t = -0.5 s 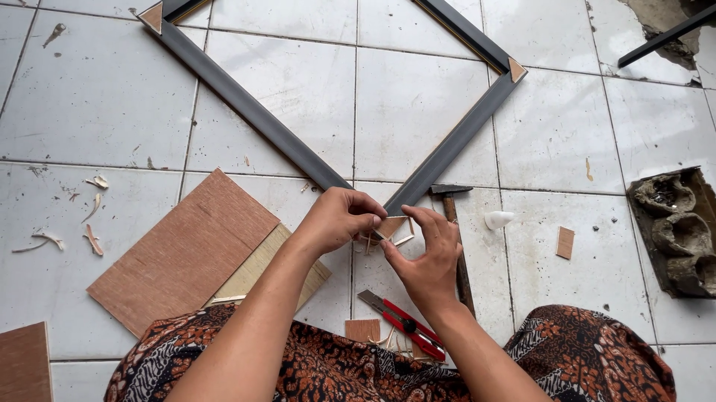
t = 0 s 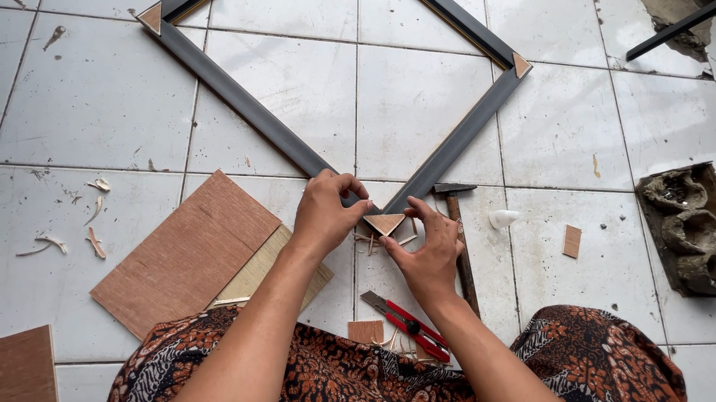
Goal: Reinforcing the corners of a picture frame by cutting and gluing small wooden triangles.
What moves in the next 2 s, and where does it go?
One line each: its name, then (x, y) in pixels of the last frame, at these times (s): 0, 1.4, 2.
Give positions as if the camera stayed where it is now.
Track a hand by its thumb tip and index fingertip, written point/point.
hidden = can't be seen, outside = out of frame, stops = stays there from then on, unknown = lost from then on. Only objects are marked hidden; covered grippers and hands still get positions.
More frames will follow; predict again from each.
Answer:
left hand: (365, 207)/(363, 202) (364, 209)/(348, 195) (350, 167)/(333, 176)
right hand: (379, 239)/(409, 199) (412, 227)/(413, 213) (407, 203)/(401, 217)

